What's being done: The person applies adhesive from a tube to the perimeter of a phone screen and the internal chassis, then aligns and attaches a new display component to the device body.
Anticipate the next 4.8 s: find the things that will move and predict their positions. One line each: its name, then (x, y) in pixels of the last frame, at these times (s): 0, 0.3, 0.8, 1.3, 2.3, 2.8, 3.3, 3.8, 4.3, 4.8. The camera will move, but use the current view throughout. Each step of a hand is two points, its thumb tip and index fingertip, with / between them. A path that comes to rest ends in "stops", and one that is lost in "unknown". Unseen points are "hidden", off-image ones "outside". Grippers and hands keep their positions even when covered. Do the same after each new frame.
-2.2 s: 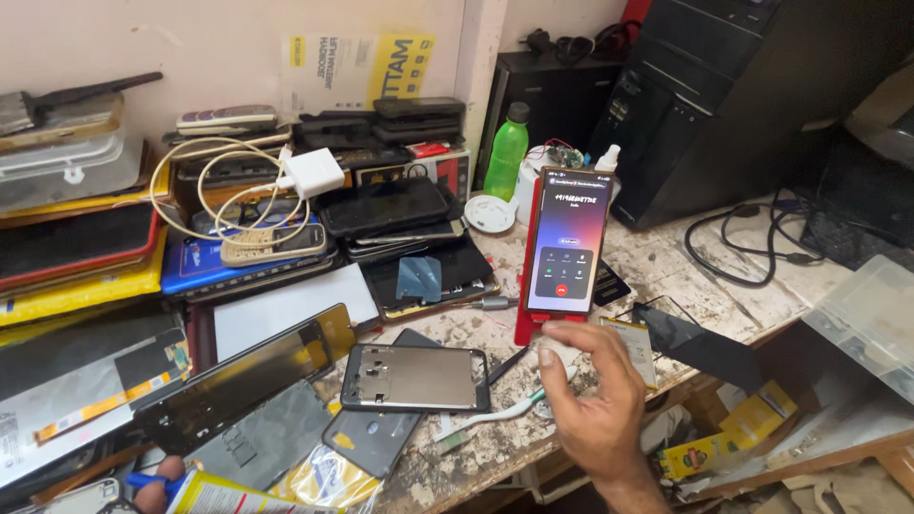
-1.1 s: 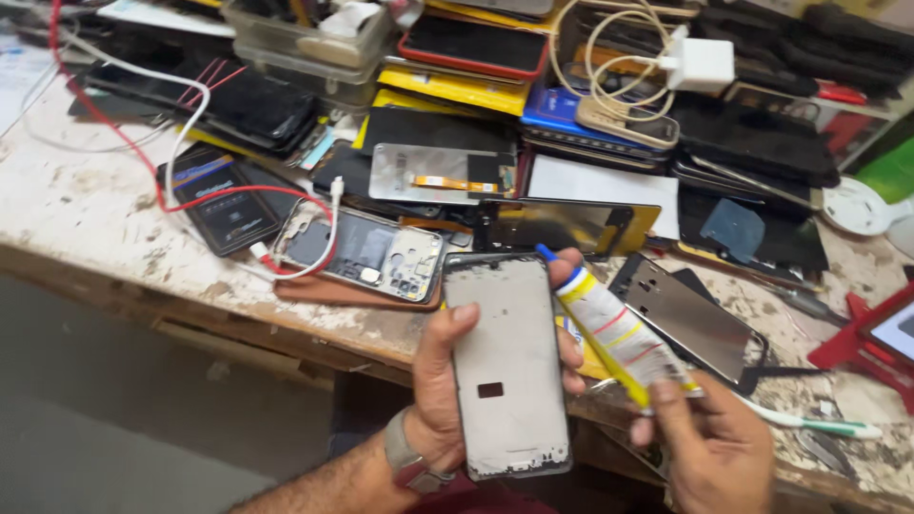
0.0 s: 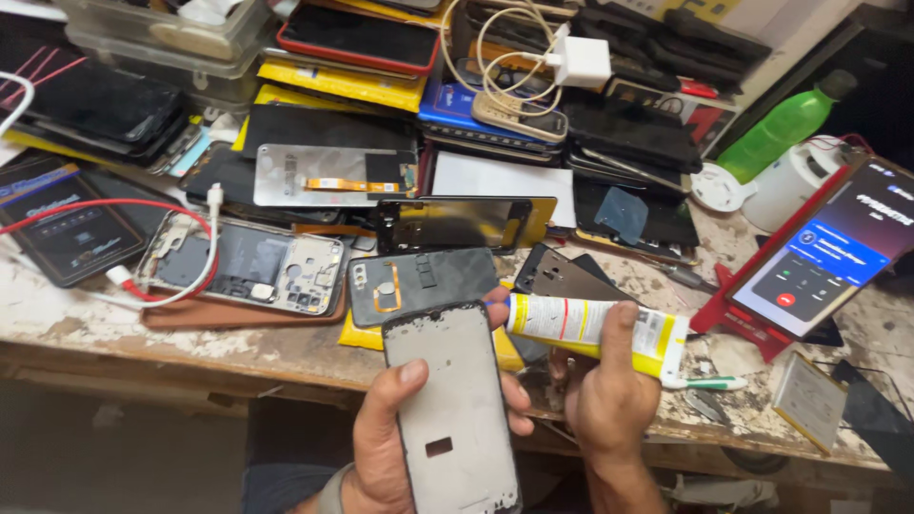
phone chassis with grey metal plate: (450, 414) (434, 397) (481, 404) (485, 418) (480, 421) (477, 422) (476, 424) (474, 428) (469, 420) (467, 419)
yellow and white glue tube: (593, 328) (673, 337) (647, 365) (577, 387) (565, 388) (562, 387) (561, 389) stops
left hand: (413, 357)/(500, 306) (394, 337)/(472, 285) (394, 317)/(520, 298) (414, 320)/(522, 311) (403, 330)/(504, 303) (399, 328)/(502, 301) (398, 329)/(506, 304) (398, 326)/(513, 310) (399, 315)/(513, 307) (397, 314)/(519, 306)
right hand: (629, 313)/(587, 313) (696, 309)/(639, 309) (653, 355)/(625, 340) (560, 367)/(553, 373) (551, 371)/(550, 372) (549, 375)/(549, 371) (547, 373)/(547, 375) (544, 377)/(541, 382) (543, 389)/(537, 385) (542, 391)/(537, 388)

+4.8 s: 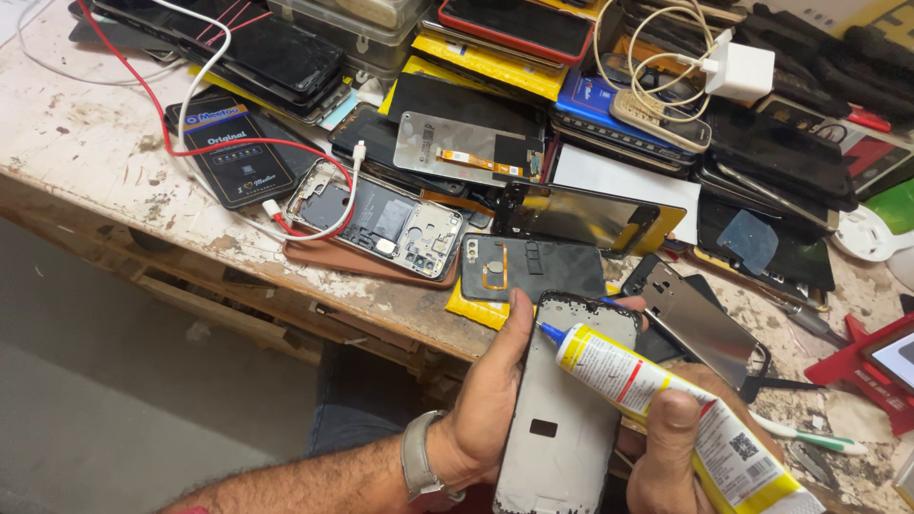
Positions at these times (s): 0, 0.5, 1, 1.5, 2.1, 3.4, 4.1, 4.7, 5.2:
phone chassis with grey metal plate: (564, 405) (557, 398) (556, 401) (558, 388) (551, 367) (550, 353) (547, 338) (545, 326) (538, 315)
yellow and white glue tube: (674, 407) (660, 412) (657, 420) (648, 428) (636, 438) (624, 450) (621, 456) (611, 463) (612, 475)
left hand: (513, 287)/(638, 307) (513, 280)/(629, 300) (508, 276)/(626, 298) (501, 270)/(613, 301) (494, 260)/(603, 297) (481, 250)/(591, 281) (474, 237)/(587, 273) (471, 227)/(585, 259) (459, 217)/(576, 248)
right hand: (663, 397)/(640, 394) (659, 405)/(635, 400) (645, 404)/(625, 398) (648, 417)/(627, 408) (640, 417)/(621, 411) (628, 432)/(616, 424) (624, 446)/(617, 439) (618, 451)/(609, 453) (618, 455)/(614, 462)

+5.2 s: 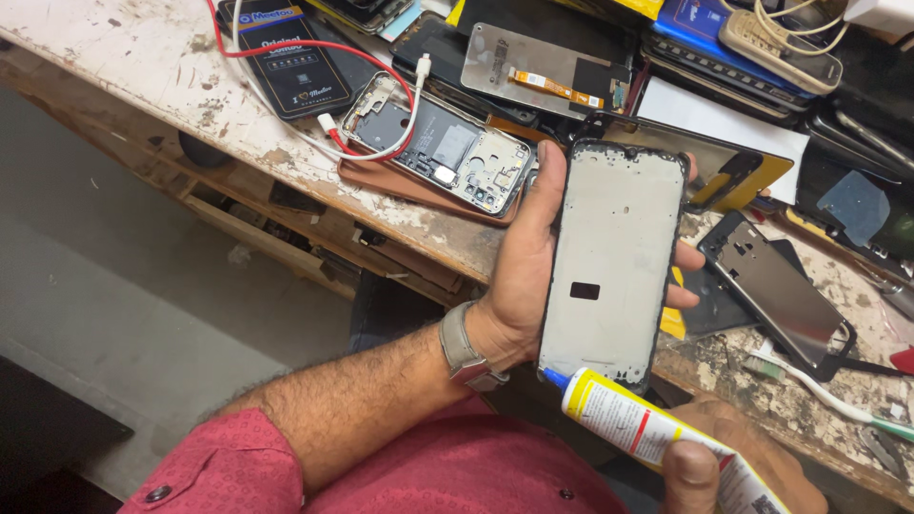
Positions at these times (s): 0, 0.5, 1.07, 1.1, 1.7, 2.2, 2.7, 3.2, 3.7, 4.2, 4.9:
phone chassis with grey metal plate: (613, 264) (601, 245) (593, 229) (594, 229) (593, 228) (608, 238) (612, 239) (610, 244) (606, 244) (606, 317) (625, 359)
yellow and white glue tube: (668, 440) (679, 459) (689, 454) (690, 455) (678, 458) (722, 456) (725, 456) (750, 448) (747, 451) (896, 436) (837, 395)
small blue glue cap: hidden hidden (612, 92) (612, 92) (609, 89) (639, 96) (647, 95) (645, 97) (640, 98) hidden hidden
left hand: (536, 145)/(671, 191) (502, 133)/(659, 150) (468, 160)/(639, 96) (468, 160)/(639, 96) (463, 148)/(636, 93) (490, 185)/(647, 97) (498, 180)/(658, 91) (494, 175)/(658, 87) (492, 175)/(655, 90) (531, 173)/(683, 199) (572, 234)/(699, 293)
right hand: (683, 422)/(669, 427) (704, 432)/(681, 434) (707, 454)/(687, 446) (706, 453)/(686, 444) (703, 469)/(689, 452) (754, 458)/(733, 447) (758, 459)/(741, 452) (776, 458)/(769, 444) (817, 466)/(817, 439) outside/(852, 384) (834, 373)/(867, 359)

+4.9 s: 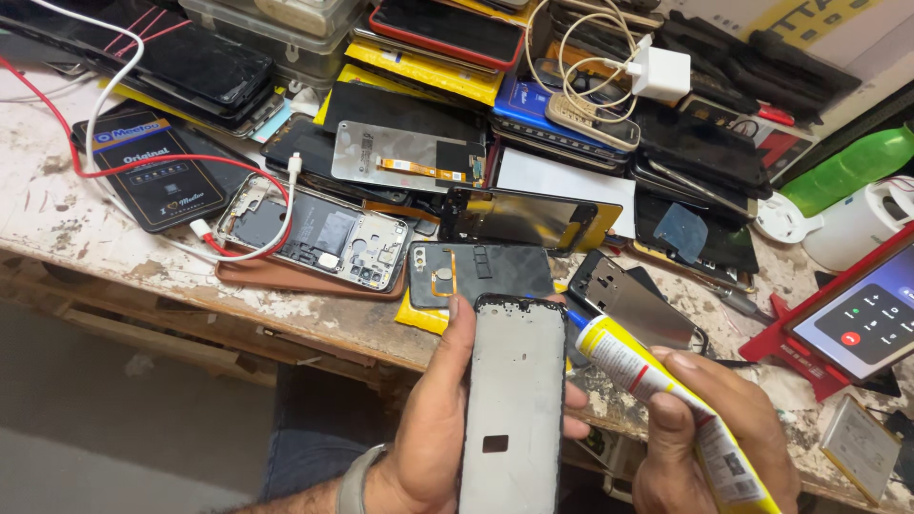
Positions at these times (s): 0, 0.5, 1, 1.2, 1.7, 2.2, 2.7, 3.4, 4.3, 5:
phone chassis with grey metal plate: (514, 407) (512, 406) (519, 409) (517, 407) (515, 405) (507, 401) (501, 391) (493, 378) (486, 364) (475, 349)
yellow and white glue tube: (671, 400) (670, 396) (670, 398) (672, 398) (662, 405) (654, 411) (647, 414) (629, 421) (618, 428) (610, 431)
small blue glue cap: hidden (530, 296) (528, 295) (524, 293) (520, 292) (511, 282) (496, 273) (479, 260) (463, 246) hidden
left hand: (448, 303)/(563, 333) (447, 307)/(558, 323) (453, 314)/(550, 308) (449, 316)/(544, 301) (449, 317)/(539, 294) (434, 313)/(533, 285) (420, 306)/(521, 271) (410, 296)/(503, 254) (395, 284)/(492, 251) (383, 266)/(496, 267)
right hand: (664, 381)/(684, 364) (667, 381)/(684, 369) (670, 381)/(685, 368) (672, 389)/(693, 369) (669, 395)/(687, 379) (660, 404)/(676, 384) (656, 408)/(671, 394) (634, 416)/(657, 394) (625, 423)/(645, 405) (618, 427)/(634, 408)

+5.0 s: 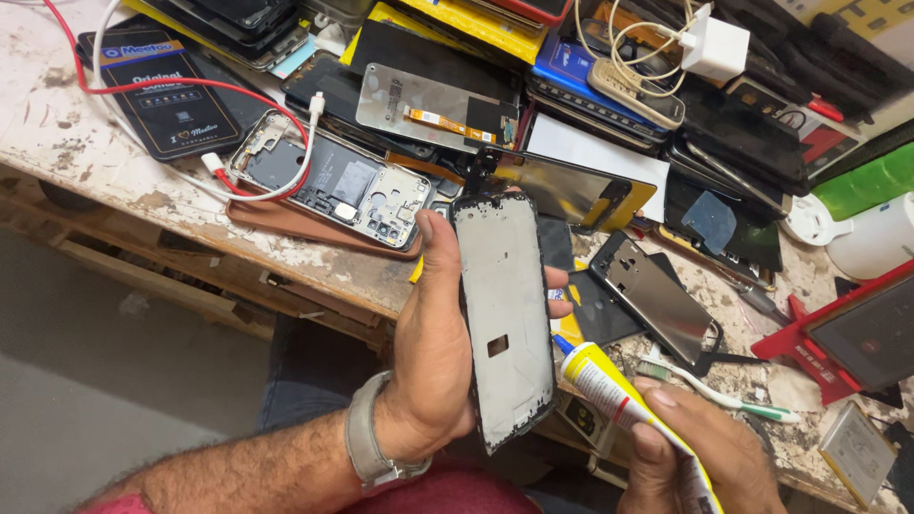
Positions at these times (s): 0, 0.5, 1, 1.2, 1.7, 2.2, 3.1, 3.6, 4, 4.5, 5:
phone chassis with grey metal plate: (504, 320) (497, 308) (490, 297) (485, 289) (478, 279) (472, 275) (532, 394) (532, 397) (533, 396) (534, 395) (562, 383)
yellow and white glue tube: (637, 418) (634, 421) (632, 427) (631, 430) (627, 433) (626, 437) (731, 452) (724, 444) (731, 446) (726, 442) (686, 378)
left hand: (416, 221)/(532, 235) (402, 211)/(523, 221) (392, 202)/(517, 212) (386, 195)/(513, 205) (374, 187)/(505, 194) (367, 188)/(500, 193) (484, 261)/(629, 322) (487, 263)/(633, 325) (483, 263)/(634, 327) (482, 261)/(639, 328) (497, 285)/(608, 327)
right hand: (647, 415)/(665, 397) (642, 416)/(659, 401) (641, 422)/(658, 405) (635, 426)/(657, 408) (634, 432)/(655, 414) (638, 441)/(655, 420) (727, 430)/(740, 407) (722, 426)/(729, 400) (727, 429)/(734, 400) (729, 433)/(736, 402) (703, 397)/(710, 369)

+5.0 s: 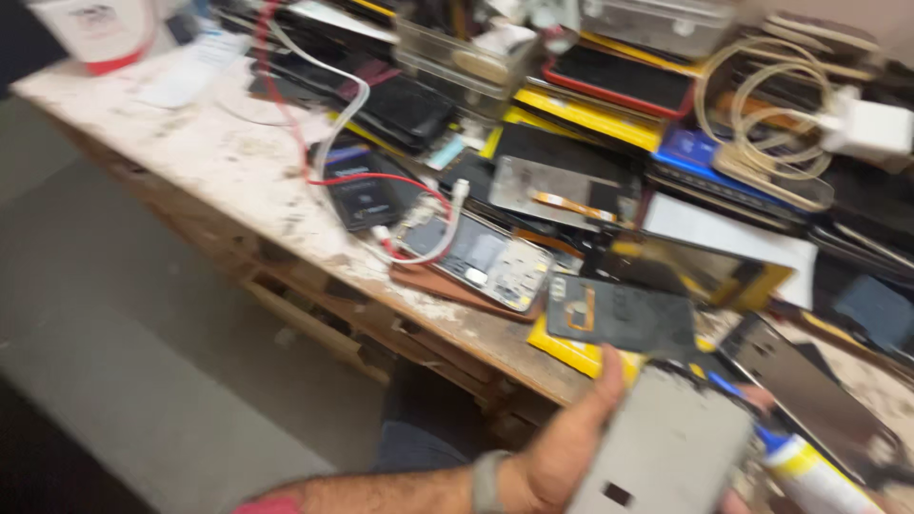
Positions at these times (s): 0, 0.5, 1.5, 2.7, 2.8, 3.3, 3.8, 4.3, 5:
phone chassis with grey metal plate: (664, 457) (636, 466) (636, 469) (621, 433) (626, 425) (581, 378) (539, 351) (530, 374) (517, 376)
yellow and white glue tube: (821, 480) outside outside outside outside outside outside outside outside
small blue glue cap: (725, 385) (716, 384) (716, 389) (897, 384) (910, 386) (881, 392) (886, 385) hidden hidden
left hand: (598, 350)/(715, 404) (578, 330)/(749, 406) (580, 331)/(754, 414) (571, 308)/(689, 357) (570, 298)/(694, 343) (525, 276)/(624, 303) (476, 258)/(579, 274) (470, 279)/(571, 296) (457, 289)/(559, 306)
right hand: (844, 504)/(854, 474) outside outside outside outside outside outside (804, 282)/(807, 250) (809, 277)/(808, 266)

